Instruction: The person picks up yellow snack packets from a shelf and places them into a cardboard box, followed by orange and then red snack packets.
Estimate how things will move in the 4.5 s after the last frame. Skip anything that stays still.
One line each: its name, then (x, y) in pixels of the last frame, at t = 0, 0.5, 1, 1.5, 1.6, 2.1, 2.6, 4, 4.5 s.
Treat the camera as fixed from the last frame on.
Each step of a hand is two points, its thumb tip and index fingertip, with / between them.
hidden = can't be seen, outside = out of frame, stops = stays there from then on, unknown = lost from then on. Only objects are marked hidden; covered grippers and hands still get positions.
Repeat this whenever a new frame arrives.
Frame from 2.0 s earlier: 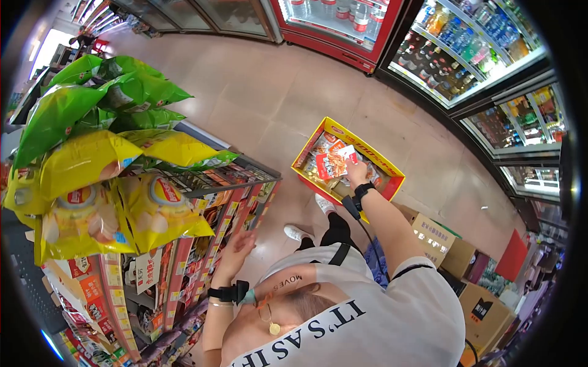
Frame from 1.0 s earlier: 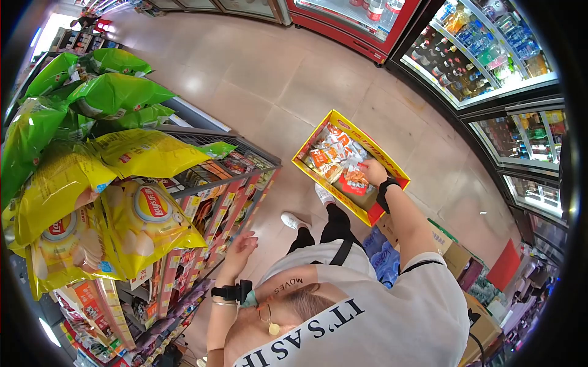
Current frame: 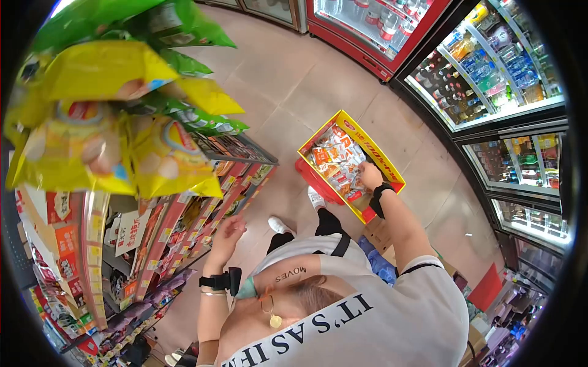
red and white snack packet bunch: hidden (34, 213) (34, 213) (34, 213) (34, 213) (33, 233) (23, 250) (197, 271) (254, 247)
left hand: (245, 230)/(243, 221) (183, 251)/(183, 232) (116, 307)/(98, 286) (90, 303)/(59, 287) (90, 304)/(59, 287) (88, 303)/(61, 288) (83, 301)/(65, 289) (186, 281)/(193, 265) (246, 258)/(251, 239)
right hand: (363, 171)/(359, 167) (320, 183)/(317, 179) (124, 317)/(112, 308) unknown

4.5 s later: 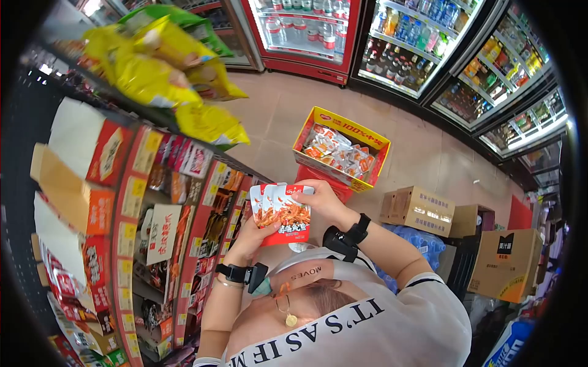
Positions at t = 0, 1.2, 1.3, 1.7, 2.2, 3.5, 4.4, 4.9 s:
red and white snack packet bunch: (282, 214) (349, 165) (349, 168) (351, 170) hidden hidden hidden hidden
white red-topped fish snack packets: (66, 286) (66, 286) (66, 286) (66, 286) (66, 286) (66, 286) (75, 299) (81, 319)
left hand: (278, 223)/(278, 210) (290, 188)/(290, 187) (286, 197)/(286, 196) (275, 215)/(274, 212) (250, 234)/(249, 228) (123, 329)/(90, 312) (100, 336)/(75, 324) (88, 333)/(61, 329)
right hand: (292, 197)/(290, 191) (349, 159)/(345, 159) (351, 163)/(346, 165) (355, 163)/(352, 161) (334, 156)/(334, 157) (70, 316)/(61, 315) (63, 298)/(54, 284) (77, 316)/(69, 304)

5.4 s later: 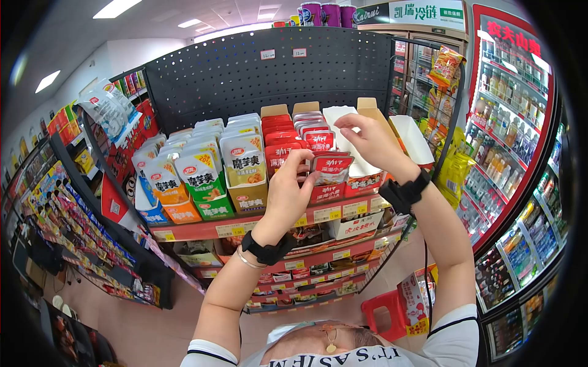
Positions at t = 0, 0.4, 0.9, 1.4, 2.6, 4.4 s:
white red-topped fish snack packets: (332, 171) (330, 170) (331, 171) (332, 172) (425, 279) (415, 321)
white red-topped fish snack packets: (320, 142) (325, 147) (330, 149) (331, 142) (433, 294) (419, 318)
left hand: (316, 173)/(310, 155) (322, 173)/(319, 159) (327, 176)/(322, 155) (324, 175)/(321, 163) (434, 276)/(433, 273) (422, 286)/(417, 284)
right hand: (341, 134)/(335, 127) (331, 141)/(330, 134) (336, 143)/(331, 142) (345, 134)/(344, 134) (447, 289)/(442, 286) (417, 320)/(417, 320)

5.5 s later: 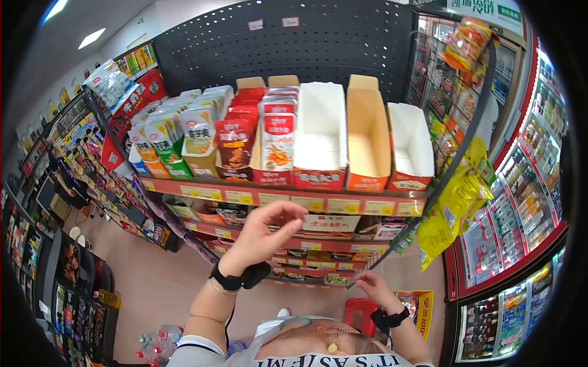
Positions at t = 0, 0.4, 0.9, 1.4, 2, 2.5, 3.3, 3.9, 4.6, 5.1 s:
white red-topped fish snack packets: (278, 145) (278, 145) (278, 145) (281, 151) (280, 159) (278, 160) (243, 144) (351, 269) (382, 308) (380, 313)
white red-topped fish snack packets: hidden hidden hidden (252, 121) (252, 121) (261, 131) (343, 153) (338, 302) (412, 326) (410, 340)
left hand: (299, 223)/(303, 213) (238, 158)/(241, 147) (244, 162)/(248, 151) (244, 149)/(235, 116) (253, 157)/(258, 148) (254, 157)/(258, 149) (203, 140)/(207, 128) (356, 263)/(351, 264) (396, 302)/(394, 303) (394, 307)/(391, 307)
right hand: (357, 283)/(356, 280) (307, 185)/(303, 173) (289, 117)/(285, 92) (279, 143)/(285, 133) (289, 117)/(283, 97) (276, 129)/(287, 123) (391, 160)/(385, 157) (357, 298)/(353, 293) (419, 334)/(416, 333) (400, 342)/(398, 341)

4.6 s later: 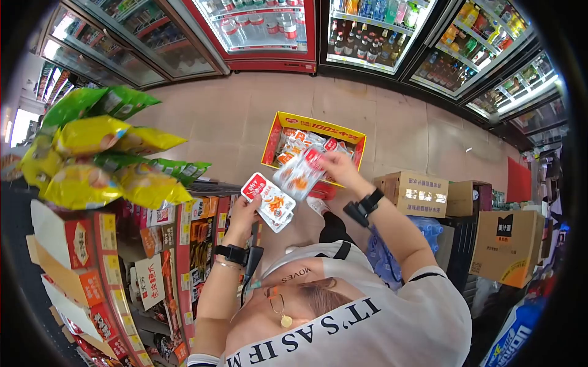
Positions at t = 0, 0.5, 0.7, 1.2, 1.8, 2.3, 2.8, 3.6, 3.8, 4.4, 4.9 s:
white red-topped fish snack packets: (269, 201) (281, 189) (287, 186) (315, 167) (329, 174) hidden hidden hidden hidden hidden hidden
white red-topped fish snack packets: (301, 173) (335, 147) (336, 150) (335, 147) (335, 147) hidden hidden hidden hidden hidden hidden
white red-topped fish snack packets: (84, 327) (84, 327) (84, 327) (84, 327) (84, 327) (84, 327) (84, 327) (84, 327) (84, 327) (91, 333) (103, 346)
left hand: (258, 195)/(261, 194) (272, 184)/(273, 186) (278, 183)/(278, 184) (307, 164)/(306, 165) (265, 211)/(267, 211) (225, 229)/(228, 223) (175, 305)/(173, 296) outside outside outside (109, 366)/(103, 362)
right hand: (318, 162)/(316, 164) (334, 160)/(332, 160) (336, 162)/(338, 162) (315, 167)/(313, 165) (334, 165)/(334, 165) (326, 162)/(328, 163) (219, 247)/(217, 247) (68, 336)/(67, 335) (66, 327)/(66, 327) (86, 345)/(79, 338) (89, 366)/(85, 355)

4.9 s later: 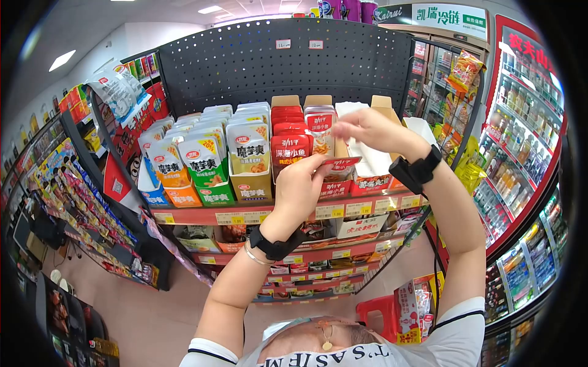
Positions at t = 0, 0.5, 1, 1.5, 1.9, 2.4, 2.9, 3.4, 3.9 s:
white red-topped fish snack packets: (339, 169) (341, 171) (340, 173) (331, 157) (364, 215) (407, 273) (416, 287) (411, 296) (419, 305)
white red-topped fish snack packets: (320, 132) (320, 132) (325, 145) (384, 117) (422, 251) (417, 290) (433, 300) (440, 315) (425, 325)
left hand: (326, 167)/(326, 159) (326, 170)/(328, 164) (326, 171)/(326, 164) (314, 151)/(315, 143) (352, 196)/(347, 199) (413, 263)/(410, 268) (423, 291)/(421, 295) (421, 291)/(417, 293) (429, 300)/(425, 301)
right hand: (336, 134)/(335, 135) (333, 126)/(322, 109) (329, 141)/(331, 134) (399, 118)/(401, 111) (429, 250)/(427, 241) (416, 291)/(412, 288) (431, 302)/(427, 301) (438, 323)/(437, 321) (421, 330)/(419, 329)

